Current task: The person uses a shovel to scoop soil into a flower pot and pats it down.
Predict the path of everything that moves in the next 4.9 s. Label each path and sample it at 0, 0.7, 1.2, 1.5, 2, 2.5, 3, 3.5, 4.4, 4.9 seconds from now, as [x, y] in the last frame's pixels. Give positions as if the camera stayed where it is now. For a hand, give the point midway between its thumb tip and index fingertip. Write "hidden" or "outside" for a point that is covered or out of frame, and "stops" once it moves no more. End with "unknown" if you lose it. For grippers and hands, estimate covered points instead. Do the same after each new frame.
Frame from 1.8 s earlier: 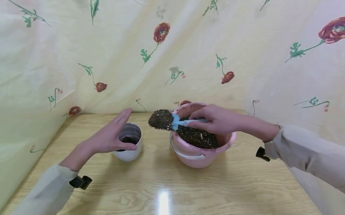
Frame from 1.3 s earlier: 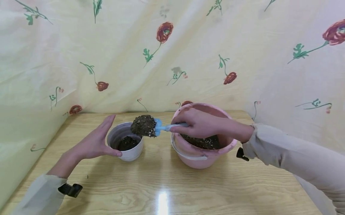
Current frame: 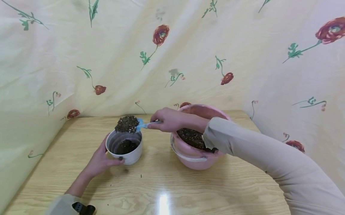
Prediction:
small light blue shovel: [139, 125] [138, 131] [140, 136] [141, 137] [140, 136] [138, 136] [139, 135] [139, 134] [149, 127] [156, 126]
left hand: [126, 146] [125, 144] [124, 144] [124, 143] [124, 144] [124, 142] [121, 141] [121, 142] [122, 141] [126, 138]
right hand: [155, 128] [153, 132] [157, 136] [157, 137] [155, 135] [153, 135] [154, 133] [155, 132] [167, 128] [176, 127]

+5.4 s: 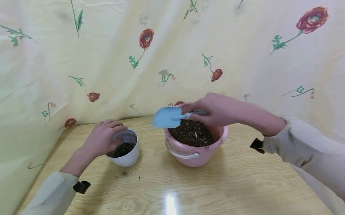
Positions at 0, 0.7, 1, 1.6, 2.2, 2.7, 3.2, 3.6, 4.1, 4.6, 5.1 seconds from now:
small light blue shovel: [174, 117] [202, 122] [204, 124] [206, 128] [208, 122] [205, 116] [201, 116] [196, 117] [192, 127] [192, 130] [191, 131]
left hand: [130, 134] [157, 129] [166, 128] [177, 122] [188, 121] stops
right hand: [191, 118] [221, 125] [224, 127] [223, 129] [225, 125] [224, 116] [220, 115] [212, 120] [214, 127] [208, 130] [208, 133]

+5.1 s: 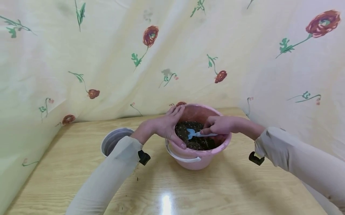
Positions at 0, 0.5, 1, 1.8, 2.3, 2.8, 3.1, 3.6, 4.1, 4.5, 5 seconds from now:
small light blue shovel: [194, 134] [195, 131] [199, 131] [200, 123] [197, 120] [184, 117] [169, 117] [152, 118] [140, 119] [135, 121] [130, 125]
left hand: [191, 124] [191, 123] [191, 123] [190, 124] [179, 122] [159, 125] [147, 126] [132, 129] [123, 133] [120, 137] [120, 140]
right hand: [212, 136] [214, 135] [222, 137] [226, 131] [223, 127] [211, 123] [195, 124] [175, 123] [164, 122] [157, 125] [150, 129]

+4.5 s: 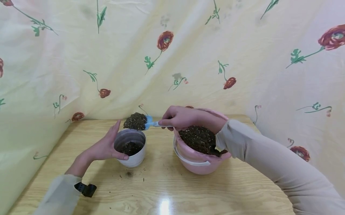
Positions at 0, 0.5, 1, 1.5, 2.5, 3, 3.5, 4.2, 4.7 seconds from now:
small light blue shovel: [148, 122] [142, 126] [141, 130] [140, 133] [137, 136] [135, 136] [128, 133] [138, 123] [161, 110]
right hand: [169, 127] [161, 131] [160, 133] [158, 132] [152, 132] [150, 130] [148, 125] [163, 116] [190, 115]

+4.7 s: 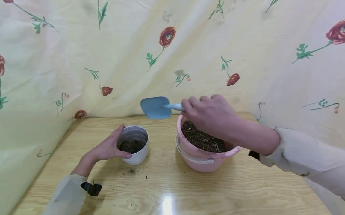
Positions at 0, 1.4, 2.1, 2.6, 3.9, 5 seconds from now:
small light blue shovel: [164, 107] [229, 130] [228, 127] [229, 126] [226, 125] [219, 130]
right hand: [194, 113] [254, 140] [249, 133] [251, 133] [247, 130] [240, 132]

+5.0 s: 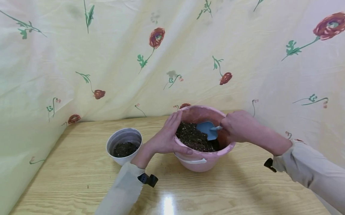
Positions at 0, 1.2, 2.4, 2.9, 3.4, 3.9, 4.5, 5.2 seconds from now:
small light blue shovel: [211, 130] [207, 141] [204, 138] [202, 139] [201, 137] stops
right hand: [232, 131] [222, 139] [221, 138] [217, 140] [215, 138] stops

